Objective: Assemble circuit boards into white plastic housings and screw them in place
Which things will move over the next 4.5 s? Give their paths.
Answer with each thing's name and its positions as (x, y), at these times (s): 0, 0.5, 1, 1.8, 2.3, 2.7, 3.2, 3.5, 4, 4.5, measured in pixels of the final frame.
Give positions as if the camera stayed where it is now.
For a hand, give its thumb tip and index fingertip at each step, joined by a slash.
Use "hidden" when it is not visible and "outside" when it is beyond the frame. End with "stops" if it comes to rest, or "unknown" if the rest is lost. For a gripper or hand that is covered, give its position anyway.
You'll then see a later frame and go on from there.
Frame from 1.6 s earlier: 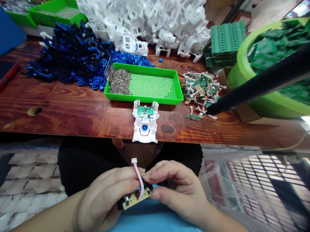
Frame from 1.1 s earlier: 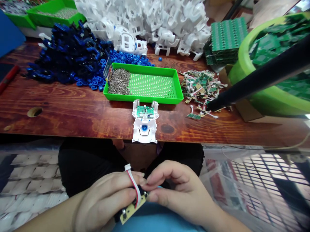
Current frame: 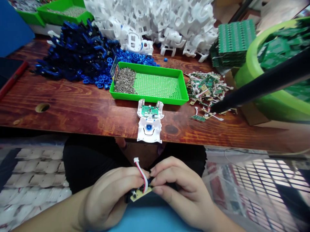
small wired circuit board on black bracket: (140, 192) (144, 189) (148, 175) (142, 179) (165, 107) (150, 122) (147, 133) (147, 139) (142, 142) (138, 144)
white plastic housing with green circuit board: (150, 121) (150, 121) (150, 121) (150, 121) (150, 121) (150, 120) (147, 127) (147, 131) (142, 133) (142, 134)
left hand: (132, 191)/(147, 184) (134, 186)/(152, 182) (137, 186)/(150, 172) (134, 174)/(146, 162) (135, 123)/(137, 124) (143, 122)/(144, 126) (143, 136)/(148, 129) (145, 145)/(145, 132) (143, 144)/(144, 133) (141, 146)/(142, 132)
right hand: (157, 189)/(153, 189) (152, 194)/(148, 191) (157, 191)/(161, 170) (151, 197)/(142, 167) (167, 121)/(171, 103) (156, 132)/(154, 117) (151, 144)/(148, 128) (152, 149)/(149, 136) (148, 150)/(146, 145) (146, 156)/(142, 139)

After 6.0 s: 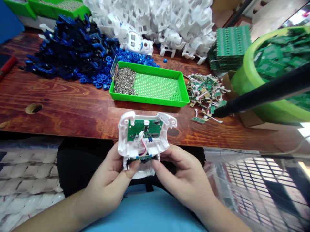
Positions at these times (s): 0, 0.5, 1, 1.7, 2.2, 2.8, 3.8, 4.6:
small wired circuit board on black bracket: (142, 159) (143, 164) (147, 161) (148, 162) (147, 160) (150, 162) (141, 157) (140, 158)
white plastic housing with green circuit board: (144, 147) (143, 152) (148, 150) (150, 151) (149, 149) (151, 150) (142, 149) (139, 149)
left hand: (138, 160)/(141, 140) (143, 165)/(150, 148) (148, 163)/(150, 144) (146, 168)/(152, 148) (149, 166)/(152, 147) (144, 166)/(151, 144) (142, 165)/(144, 141) (149, 183)/(143, 139)
right hand: (154, 162)/(150, 157) (159, 167)/(155, 164) (144, 164)/(146, 147) (147, 166)/(146, 149) (145, 162)/(144, 145) (139, 167)/(139, 153) (158, 172)/(152, 171) (141, 169)/(145, 171)

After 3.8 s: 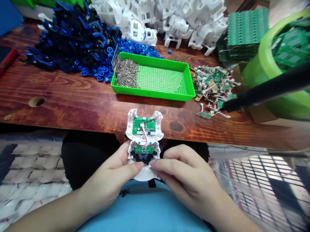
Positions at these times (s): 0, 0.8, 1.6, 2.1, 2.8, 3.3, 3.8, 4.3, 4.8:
small wired circuit board on black bracket: (144, 151) (143, 152) (143, 149) (137, 154) (135, 148) (139, 148) (138, 150) (140, 148) (141, 152)
white plastic housing with green circuit board: (144, 143) (142, 143) (141, 138) (140, 140) (136, 136) (140, 143) (139, 146) stops
left hand: (145, 159)/(147, 136) (152, 177)/(145, 133) (148, 169)/(144, 132) (145, 156)/(145, 139) (143, 149)/(141, 133) (140, 157)/(148, 151) (137, 163)/(149, 151) (138, 165)/(146, 143) (142, 171)/(147, 144)
right hand: (161, 166)/(155, 165) (143, 163)/(147, 166) (159, 147)/(155, 142) (152, 160)/(151, 157) (148, 156)/(145, 149) (163, 157)/(154, 151) (152, 179)/(149, 152) (143, 176)/(144, 155) (142, 174)/(141, 161)

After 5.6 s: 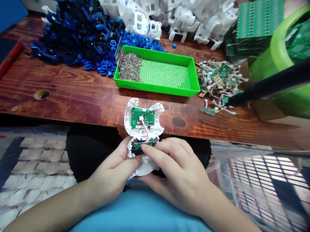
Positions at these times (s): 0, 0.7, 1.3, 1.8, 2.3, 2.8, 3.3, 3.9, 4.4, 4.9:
small wired circuit board on black bracket: (144, 146) (141, 142) (143, 148) (143, 148) (144, 147) (144, 150) (145, 150) (149, 152) (147, 149) (155, 129)
white plastic housing with green circuit board: (144, 137) (141, 134) (144, 138) (144, 137) (143, 137) (144, 138) (144, 139) (146, 141) (147, 139) (155, 124)
left hand: (145, 152)/(147, 132) (144, 144)/(147, 132) (146, 146)/(147, 128) (147, 148)/(148, 129) (148, 149)/(149, 128) (144, 153)/(148, 129) (146, 151)/(149, 130) (144, 158)/(150, 133) (151, 153)/(156, 138) (168, 135)/(165, 124)
right hand: (144, 172)/(145, 148) (139, 170)/(139, 142) (151, 147)/(150, 141) (150, 148)/(150, 144) (145, 153)/(146, 138) (143, 154)/(145, 137) (144, 153)/(145, 136) (140, 159)/(147, 137) (147, 160)/(149, 142) outside

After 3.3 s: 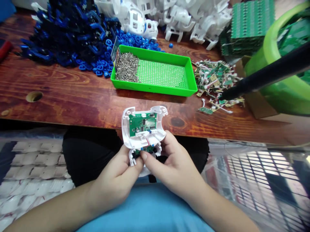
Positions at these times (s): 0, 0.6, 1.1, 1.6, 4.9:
small wired circuit board on black bracket: (145, 151) (149, 153) (147, 151) (154, 130) (157, 123)
white plastic housing with green circuit board: (144, 140) (146, 142) (146, 140) (154, 124) (157, 119)
left hand: (146, 152)/(148, 131) (144, 159)/(150, 134) (151, 154)/(155, 139) (167, 135)/(164, 124) (169, 123)/(168, 118)
right hand: (144, 155)/(145, 137) (140, 160)/(146, 138) (147, 161)/(149, 143) outside unknown

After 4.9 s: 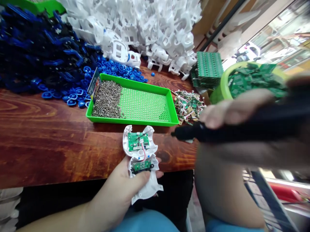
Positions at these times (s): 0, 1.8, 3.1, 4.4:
left hand: (154, 169)/(154, 157) (152, 167)/(153, 149) (152, 169)/(151, 156) (153, 170)/(153, 157)

